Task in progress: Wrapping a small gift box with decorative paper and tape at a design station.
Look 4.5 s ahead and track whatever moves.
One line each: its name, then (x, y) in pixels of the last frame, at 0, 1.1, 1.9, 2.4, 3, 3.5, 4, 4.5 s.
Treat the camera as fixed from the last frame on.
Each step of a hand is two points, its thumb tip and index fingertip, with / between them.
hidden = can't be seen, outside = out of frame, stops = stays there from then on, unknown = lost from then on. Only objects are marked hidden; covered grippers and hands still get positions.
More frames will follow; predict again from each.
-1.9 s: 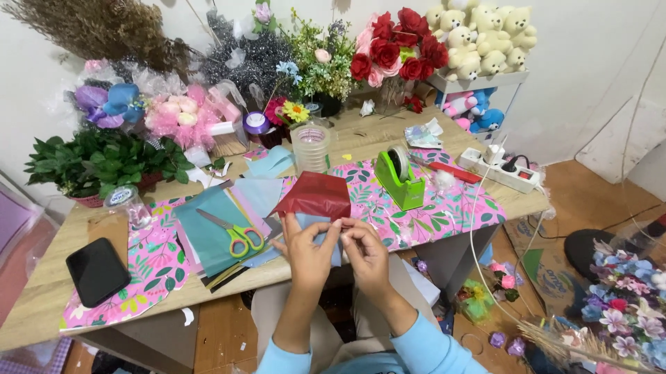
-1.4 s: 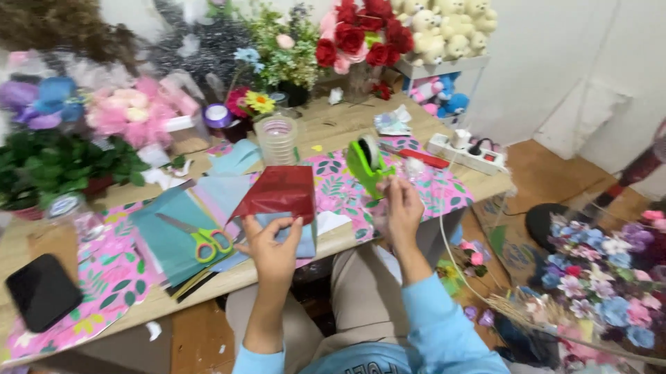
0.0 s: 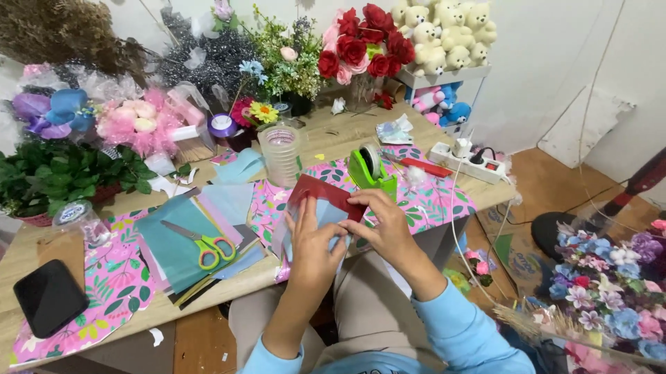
gift box wrapped in red, blue and lilac paper: (317, 216) (304, 224) (292, 228) (282, 230) (284, 229) (278, 229) (293, 232) (302, 237)
left hand: (343, 237)/(342, 231) (318, 230)/(327, 205) (287, 245)/(302, 207) (301, 236)/(281, 209) (301, 234)/(282, 210) (298, 233)/(276, 207) (315, 254)/(287, 229) (331, 274)/(327, 272)
right hand: (344, 224)/(349, 201) (338, 209)/(338, 208) (325, 212)/(324, 212) (325, 209)/(321, 210) (429, 156)/(428, 150) (399, 176)/(405, 152) (333, 220)/(323, 202) (357, 229)/(347, 218)

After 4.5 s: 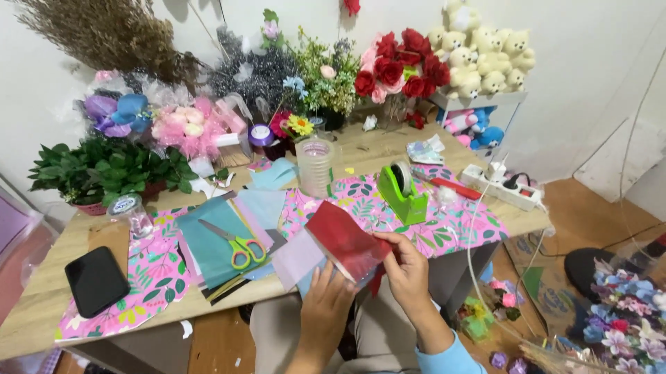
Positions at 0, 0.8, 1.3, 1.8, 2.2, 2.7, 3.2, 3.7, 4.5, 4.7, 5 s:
gift box wrapped in red, blue and lilac paper: (331, 249) (355, 261) (319, 231) (333, 238) (332, 245) (330, 248) (331, 251) (331, 254) (314, 227) stops
left hand: (355, 289)/(352, 285) (329, 276)/(310, 245) (326, 264)/(310, 232) (344, 280)/(345, 249) (344, 279)/(350, 263) (344, 280)/(349, 265) (347, 281)/(355, 271) (349, 288)/(357, 275) (355, 236)/(343, 221) (350, 232)/(344, 234) (346, 233)/(342, 239)
right hand: (385, 245)/(376, 235) (398, 251)/(403, 240) (359, 269)/(376, 225) (368, 248)/(360, 225) (365, 247)/(365, 238) (374, 247)/(372, 233) (367, 251)/(370, 242) (373, 247)/(375, 254) (360, 218)/(358, 222) stops

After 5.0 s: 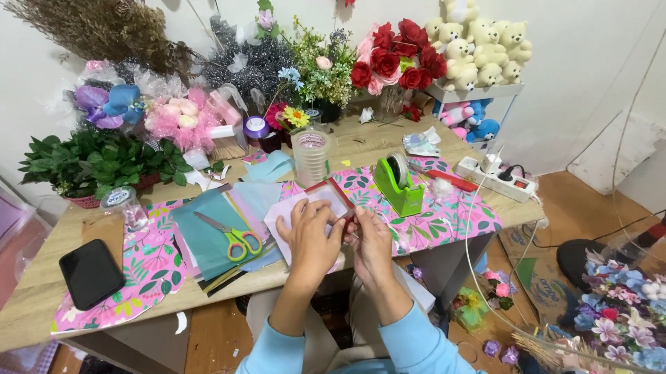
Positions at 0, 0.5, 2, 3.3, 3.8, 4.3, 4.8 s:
left hand: (342, 223)/(337, 228) (316, 214)/(312, 220) (333, 228)/(330, 234) (335, 215)/(329, 224) (337, 232)/(329, 217) (336, 232)/(329, 211) (336, 233)/(328, 211)
right hand: (357, 210)/(353, 214) (429, 179)/(426, 181) (348, 224)/(341, 204) (352, 222)/(353, 217) (351, 217)/(349, 215) (347, 217)/(350, 214) (345, 221)/(345, 216)

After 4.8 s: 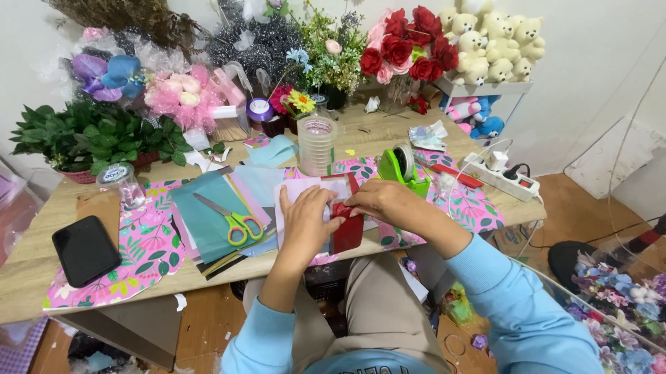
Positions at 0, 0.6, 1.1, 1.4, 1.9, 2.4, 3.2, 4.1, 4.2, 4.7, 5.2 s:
gift box wrapped in red, blue and lilac paper: (319, 213) (318, 213) (319, 214) (319, 213) (320, 215) (316, 215) (324, 223) (328, 241) (328, 243) (314, 221) (313, 214)
left hand: (340, 224)/(333, 201) (340, 221)/(334, 200) (339, 221)/(333, 200) (339, 220)/(333, 201) (348, 226)/(335, 210) (352, 224)/(341, 231) (356, 258)/(343, 262) (346, 241)/(338, 217) (346, 244)/(336, 218) (328, 233)/(322, 211) (328, 219)/(319, 203)
right hand: (350, 212)/(351, 206) (349, 208)/(357, 206) (349, 205)/(349, 204) (347, 204)/(346, 202) (368, 195)/(362, 195) (392, 180)/(384, 181) (437, 187)/(445, 173) (361, 241)/(367, 215) (358, 243)/(360, 216) (346, 228)/(335, 201) (340, 238)/(352, 199)

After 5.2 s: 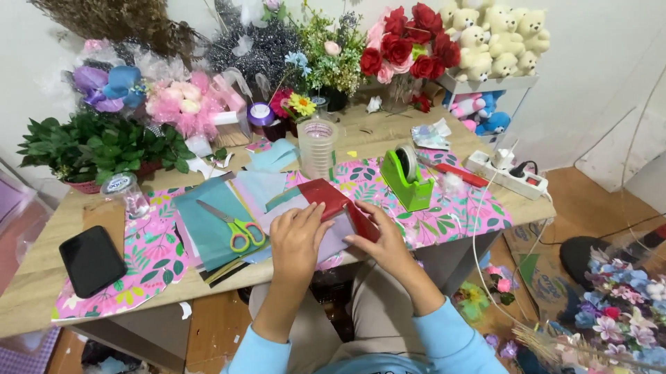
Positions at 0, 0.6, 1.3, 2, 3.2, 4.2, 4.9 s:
gift box wrapped in red, blue and lilac paper: (317, 218) (323, 226) (330, 220) (330, 217) (338, 238) (345, 232) (343, 239)
left hand: (333, 223)/(324, 206) (329, 222)/(318, 206) (330, 210)/(323, 188) (347, 222)/(343, 193) (345, 279)/(337, 270) (343, 228)/(345, 205) (341, 228)/(329, 204)
right hand: (345, 241)/(357, 202) (345, 239)/(367, 196) (354, 219)/(350, 190) (359, 215)/(358, 196) (375, 199)/(375, 199) (376, 195)/(373, 195) (346, 209)/(334, 203)

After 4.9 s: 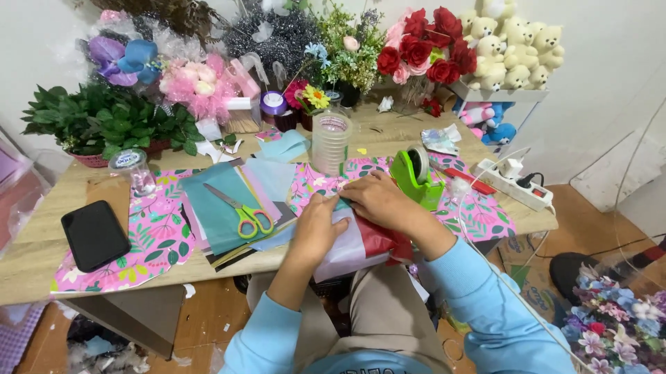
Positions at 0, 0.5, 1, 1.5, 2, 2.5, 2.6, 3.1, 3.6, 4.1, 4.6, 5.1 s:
left hand: (348, 222)/(338, 197) (350, 222)/(336, 196) (347, 219)/(334, 196) (336, 209)/(337, 194) (353, 177)/(350, 183) (342, 173)/(344, 178) (341, 173)/(342, 177) (344, 175)/(344, 181) (342, 172)/(343, 176) (336, 206)/(355, 187) (336, 214)/(346, 199) (371, 190)/(359, 207)
right hand: (354, 204)/(342, 197) (349, 207)/(349, 200) (347, 206)/(350, 205) (355, 197)/(354, 199) (353, 199)/(352, 197) (386, 193)/(388, 195) (402, 190)/(400, 188) (448, 186)/(453, 188) (448, 181)/(478, 160) (353, 231)/(347, 215) (355, 232)/(359, 224) (361, 226)/(363, 224)

